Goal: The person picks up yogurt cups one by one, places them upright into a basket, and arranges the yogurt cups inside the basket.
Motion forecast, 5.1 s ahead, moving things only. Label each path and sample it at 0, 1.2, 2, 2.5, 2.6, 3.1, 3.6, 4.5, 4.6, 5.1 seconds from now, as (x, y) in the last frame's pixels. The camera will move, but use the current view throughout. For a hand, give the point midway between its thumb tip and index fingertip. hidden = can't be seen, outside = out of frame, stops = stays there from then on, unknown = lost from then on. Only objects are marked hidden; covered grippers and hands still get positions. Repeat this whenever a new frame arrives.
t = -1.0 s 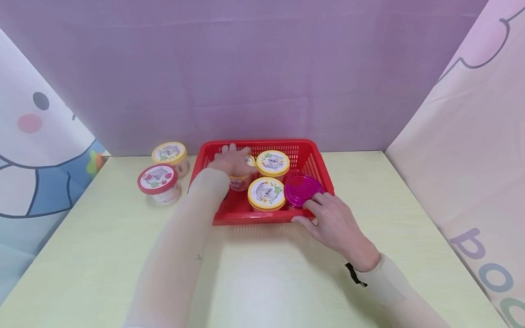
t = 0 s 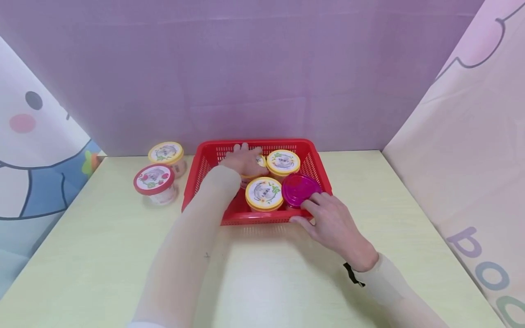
left hand: (262, 162) (274, 165) (274, 163) (265, 152) (262, 150) (244, 143) (216, 148) (172, 167) (171, 168) (171, 174)

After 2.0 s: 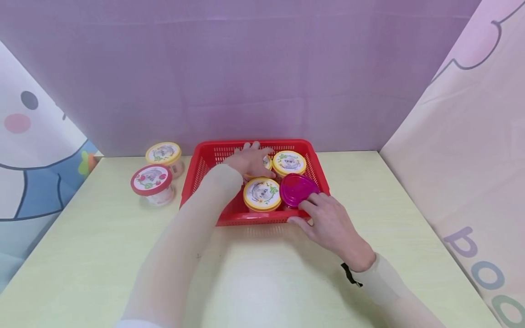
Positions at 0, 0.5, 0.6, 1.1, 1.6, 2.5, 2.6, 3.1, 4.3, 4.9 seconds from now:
left hand: (272, 164) (263, 153) (260, 151) (242, 144) (214, 149) (169, 167) (168, 169) stops

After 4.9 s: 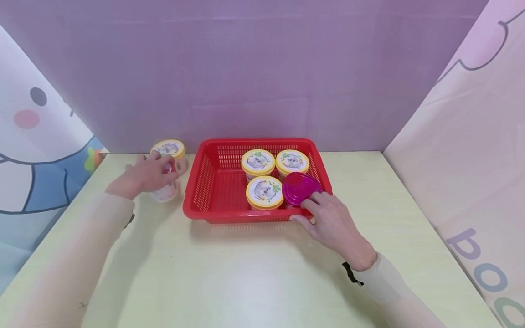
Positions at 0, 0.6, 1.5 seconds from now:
yogurt cup with red lid: (162, 181) (164, 164) (183, 141)
left hand: (172, 169) (173, 152) (193, 125)

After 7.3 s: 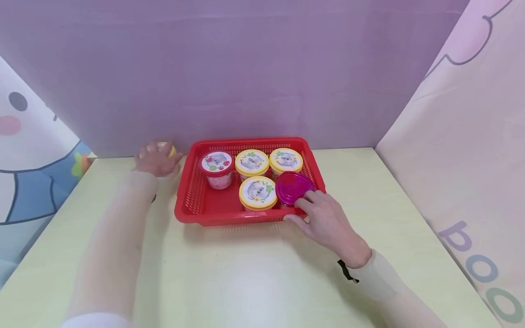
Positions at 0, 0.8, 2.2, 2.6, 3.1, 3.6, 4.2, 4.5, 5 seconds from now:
yogurt cup with yellow lid: (164, 159) (163, 170) (162, 168) (162, 160) (182, 160) (202, 172) (215, 188) (218, 192) (221, 195)
left hand: (175, 148) (175, 162) (170, 156) (172, 149) (192, 149) (213, 164) (227, 182) (230, 189) (233, 196)

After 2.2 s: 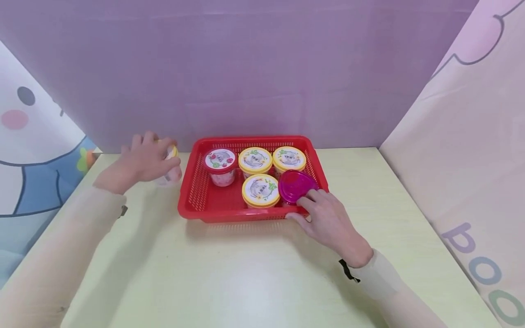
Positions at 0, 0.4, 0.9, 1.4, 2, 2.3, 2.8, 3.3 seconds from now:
yogurt cup with yellow lid: (166, 165) (167, 157) (186, 157) (205, 169) (218, 185) (221, 189) (224, 193) (224, 194)
left hand: (174, 153) (176, 145) (196, 146) (216, 161) (230, 179) (233, 187) (236, 193) (236, 197)

